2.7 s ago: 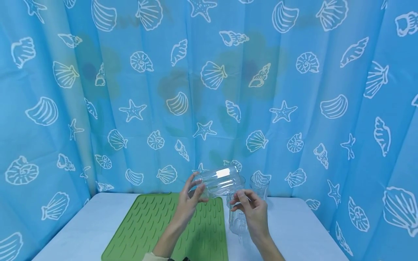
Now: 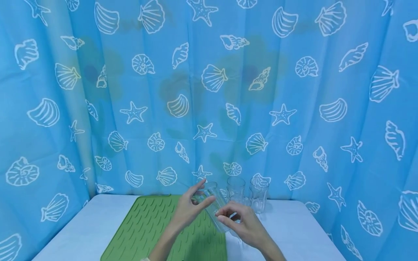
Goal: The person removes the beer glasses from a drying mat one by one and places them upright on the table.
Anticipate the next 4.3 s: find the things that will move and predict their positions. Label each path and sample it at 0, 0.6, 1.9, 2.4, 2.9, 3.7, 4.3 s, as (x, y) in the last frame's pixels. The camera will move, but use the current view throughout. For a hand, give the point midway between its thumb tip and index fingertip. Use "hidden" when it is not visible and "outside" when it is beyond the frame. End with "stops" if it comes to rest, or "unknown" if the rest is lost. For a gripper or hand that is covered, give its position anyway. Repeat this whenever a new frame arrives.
clear glass beer mug: (216, 207) (223, 206) (254, 196) (264, 197) (264, 200) (262, 212) (263, 219)
left hand: (214, 185) (203, 195) (163, 236) stops
right hand: (221, 211) (228, 209) (260, 200) (269, 198) (269, 200) (266, 210) (267, 216)

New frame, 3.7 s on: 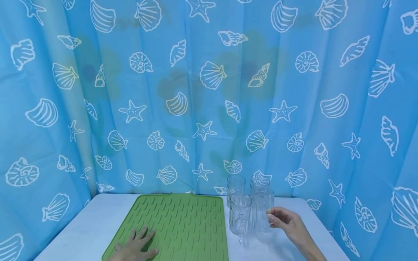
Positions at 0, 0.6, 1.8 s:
right hand: (267, 208) (268, 213) (269, 221)

